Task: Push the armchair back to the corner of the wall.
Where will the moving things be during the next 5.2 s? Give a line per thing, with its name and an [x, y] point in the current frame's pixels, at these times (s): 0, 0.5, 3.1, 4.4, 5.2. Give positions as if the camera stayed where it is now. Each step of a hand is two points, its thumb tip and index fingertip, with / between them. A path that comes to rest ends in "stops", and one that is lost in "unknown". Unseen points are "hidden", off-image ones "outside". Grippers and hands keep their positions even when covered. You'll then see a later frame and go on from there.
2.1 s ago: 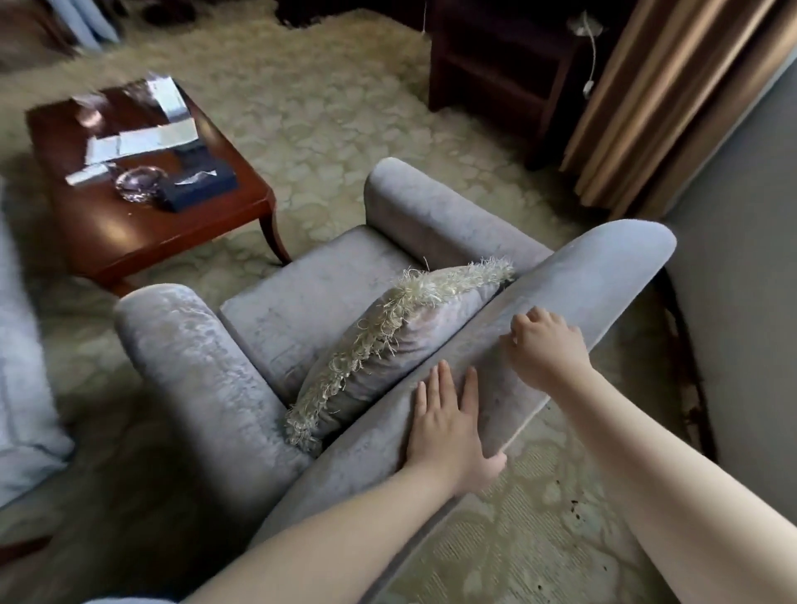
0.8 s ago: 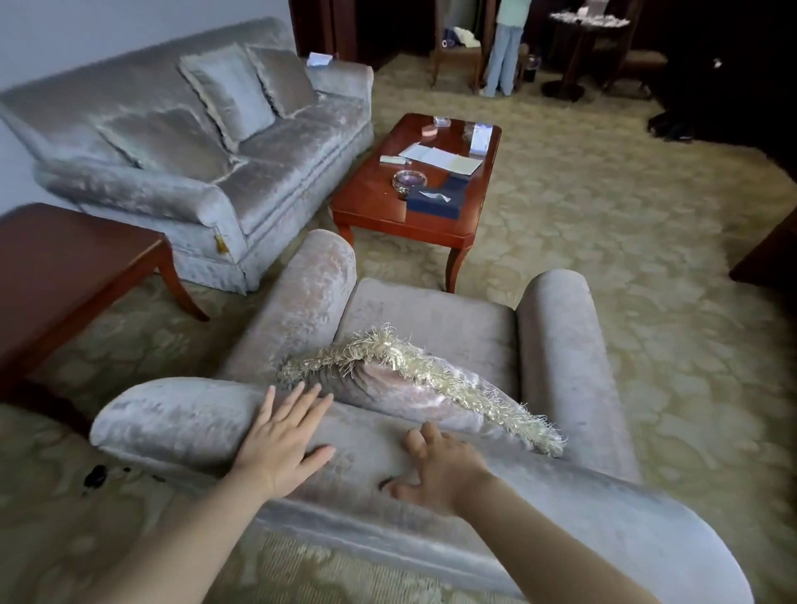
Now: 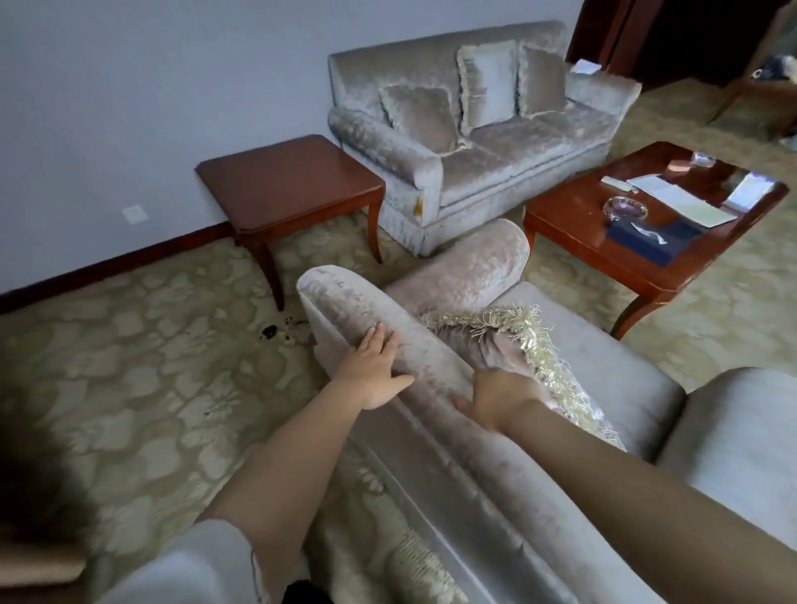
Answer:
grey velvet armchair: [523, 417] [484, 395] [465, 337] [501, 396] [519, 406]
left hand: [413, 371]/[395, 326] [305, 294]/[290, 267] [329, 252]/[327, 250] [477, 382]/[466, 376] [482, 373]/[443, 348]
right hand: [448, 391]/[478, 374] [307, 292]/[337, 276] [310, 276]/[314, 288] [624, 506]/[660, 495] [736, 446]/[736, 420]

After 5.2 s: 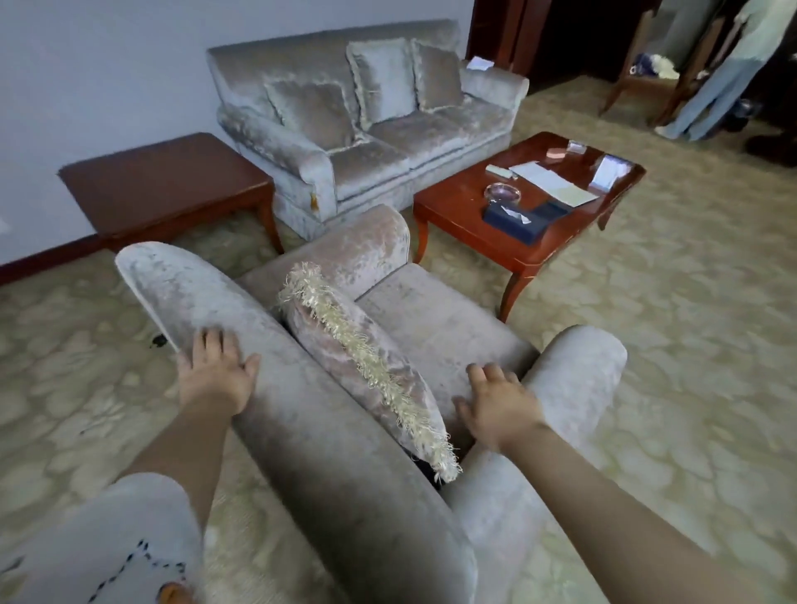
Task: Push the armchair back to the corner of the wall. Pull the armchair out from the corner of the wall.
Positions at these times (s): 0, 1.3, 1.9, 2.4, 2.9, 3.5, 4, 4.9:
grey velvet armchair: [380, 386] [353, 349] [353, 349] [353, 349] [353, 349] [353, 349] [353, 349] [350, 337]
left hand: [257, 354]/[225, 334] outside [67, 193]/[60, 166] [163, 176]/[180, 158] [222, 182]/[247, 172] [305, 201]/[331, 199] [347, 232]/[369, 240] [352, 268]/[360, 272]
right hand: [455, 391]/[469, 368] [90, 273]/[129, 257] [110, 223]/[138, 226] [191, 226]/[213, 233] [230, 247]/[251, 257] [276, 253]/[289, 269] [309, 266]/[309, 288] [325, 284]/[315, 302]

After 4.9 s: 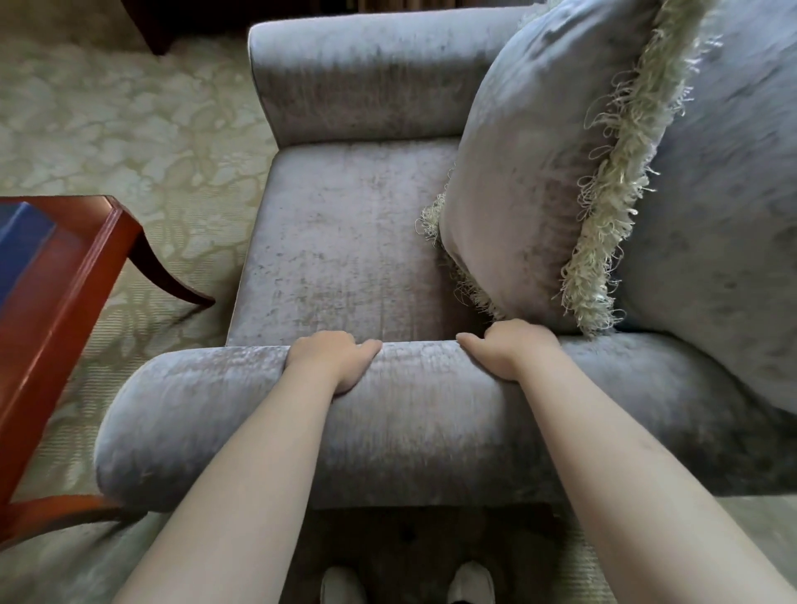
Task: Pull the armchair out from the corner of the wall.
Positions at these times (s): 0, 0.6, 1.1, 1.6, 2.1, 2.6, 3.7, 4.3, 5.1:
grey velvet armchair: [461, 280] [458, 290] [460, 293] [458, 297] [461, 297] [463, 298] [465, 317] [442, 312] [432, 323]
left hand: [372, 337]/[349, 352] [373, 349]/[352, 366] [378, 351]/[354, 363] [370, 355]/[350, 370] [577, 345]/[553, 353] [574, 356]/[548, 360] [568, 381]/[531, 383] [440, 380]/[402, 376] [285, 373]/[269, 383]
right hand: [459, 330]/[485, 342] [464, 342]/[490, 365] [463, 344]/[494, 350] [466, 355]/[490, 371] [585, 345]/[587, 349] [591, 348]/[599, 349] [585, 375]/[586, 373] [557, 395]/[566, 384] [310, 369]/[345, 376]

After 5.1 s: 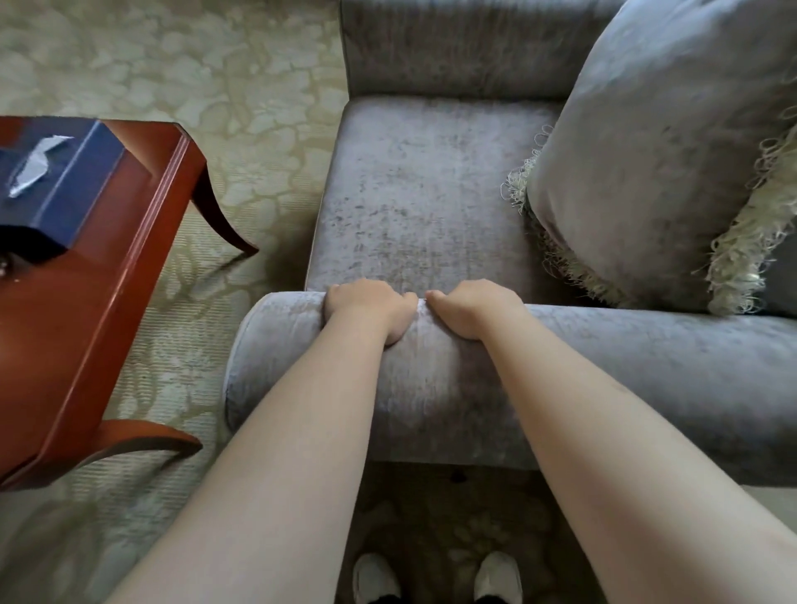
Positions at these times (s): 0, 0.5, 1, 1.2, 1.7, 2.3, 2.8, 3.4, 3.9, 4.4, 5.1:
grey velvet armchair: [523, 262] [526, 260] [527, 266] [534, 276] [558, 253] [580, 267] [598, 285] [597, 287] [603, 305] [558, 278] [499, 282]
left hand: [408, 290]/[379, 304] [410, 303]/[383, 319] [416, 302]/[383, 316] [416, 314]/[383, 326] [454, 317]/[420, 326] [723, 334]/[689, 338] [724, 339]/[684, 346] [719, 341]/[677, 346] [717, 377]/[679, 387] [605, 364]/[552, 360] [338, 323]/[326, 335]
right hand: [432, 288]/[452, 302] [434, 302]/[452, 327] [434, 301]/[452, 319] [436, 312]/[455, 324] [512, 318]/[516, 331] [723, 325]/[716, 332] [730, 323]/[727, 331] [728, 330]/[720, 340] [735, 367]/[731, 374] [674, 360]/[683, 355] [362, 321]/[377, 339]

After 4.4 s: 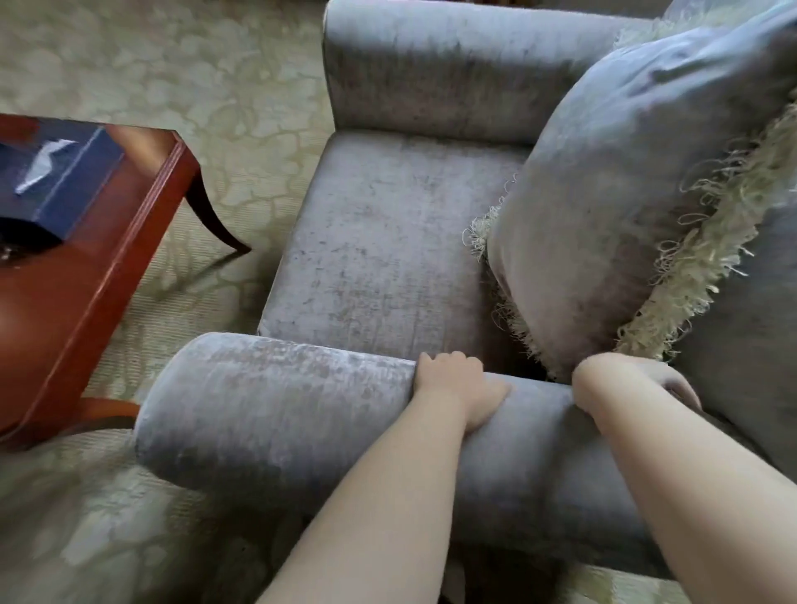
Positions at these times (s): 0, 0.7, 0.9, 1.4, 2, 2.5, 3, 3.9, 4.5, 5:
grey velvet armchair: [479, 299] [419, 300] [416, 311] [414, 307] [422, 326] [478, 317] [515, 326] [524, 351] [524, 360] [488, 340]
left hand: [504, 380]/[468, 373] [276, 327]/[270, 336] [268, 334]/[275, 339] [272, 343]/[269, 351] [276, 365]/[270, 371] [327, 367]/[295, 364] [615, 392]/[586, 404] [600, 418]/[577, 422] [601, 430]/[579, 426] [605, 444]/[574, 441]
right hand: [572, 381]/[587, 377] [299, 326]/[317, 343] [298, 334]/[321, 347] [301, 343]/[315, 361] [301, 366]/[321, 375] [347, 375]/[365, 379] [630, 394]/[638, 405] [616, 412]/[622, 415] [618, 425]/[632, 424] [632, 445]/[643, 441]

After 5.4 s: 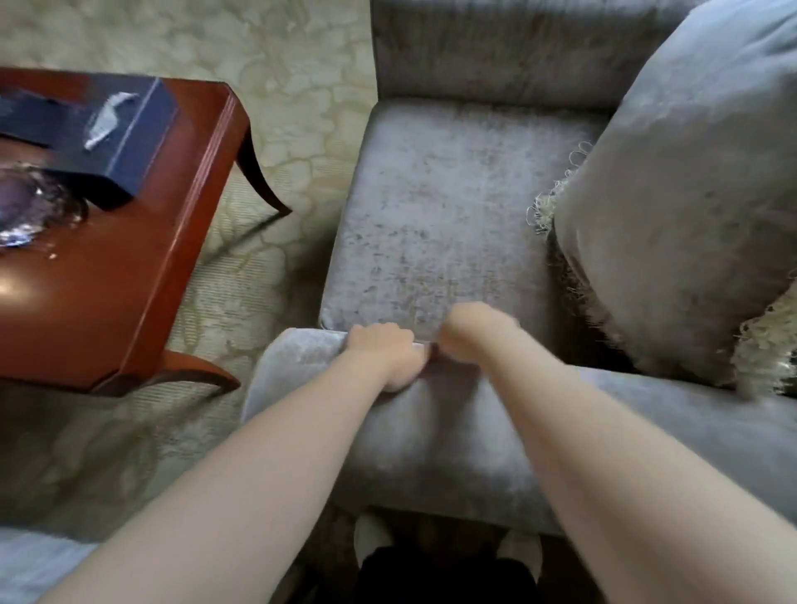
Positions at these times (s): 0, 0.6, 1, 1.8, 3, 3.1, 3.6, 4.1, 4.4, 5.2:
grey velvet armchair: [536, 280] [512, 299] [520, 301] [520, 315] [605, 298] [612, 297] [628, 325] [615, 308] [627, 319] [612, 322]
left hand: [431, 341]/[405, 342] [359, 327]/[345, 333] [361, 353]/[346, 364] [362, 353]/[347, 360] [709, 392]/[686, 396] [709, 392]/[685, 395] [713, 399]/[679, 399] [704, 389]/[673, 393] [715, 392]/[678, 397] [717, 424]/[677, 420]
right hand: [445, 334]/[450, 327] [380, 326]/[398, 335] [386, 354]/[401, 371] [384, 356]/[396, 365] [731, 390]/[721, 392] [728, 387]/[717, 391] [734, 401]/[729, 398] [723, 390]/[711, 392] [732, 390]/[718, 388] [742, 428]/[736, 429]

